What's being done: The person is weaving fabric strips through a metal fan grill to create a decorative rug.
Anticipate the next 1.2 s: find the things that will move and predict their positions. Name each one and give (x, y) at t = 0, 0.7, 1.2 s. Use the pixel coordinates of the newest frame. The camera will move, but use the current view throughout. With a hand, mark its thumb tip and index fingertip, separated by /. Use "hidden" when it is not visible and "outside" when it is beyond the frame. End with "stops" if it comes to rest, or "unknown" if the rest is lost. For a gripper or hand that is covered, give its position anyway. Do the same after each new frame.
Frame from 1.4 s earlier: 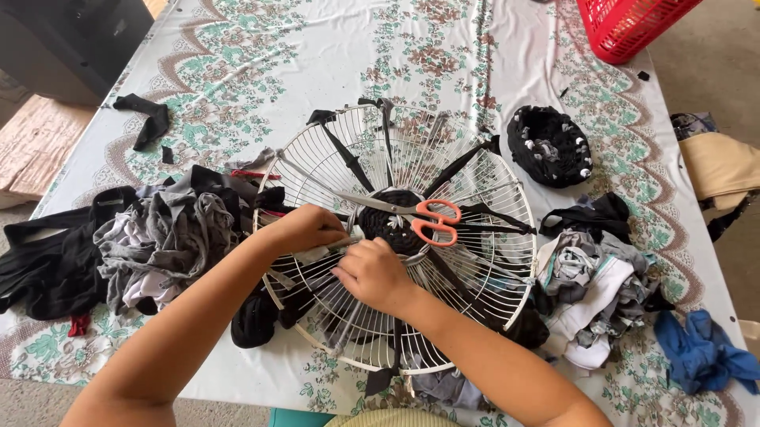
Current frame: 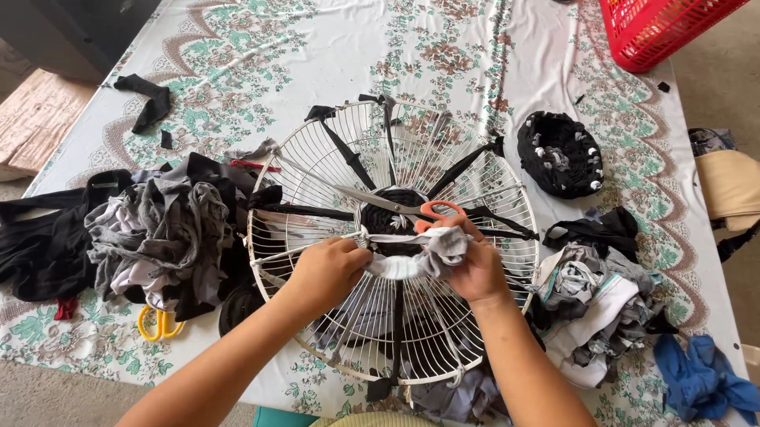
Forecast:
light gray fabric strip: (430, 253) (364, 295) (364, 298)
left hand: (366, 265)/(366, 260) (343, 313)/(354, 289) (359, 316)/(364, 301)
right hand: (452, 238)/(449, 238) (393, 297)/(389, 297) (357, 328)/(371, 284)

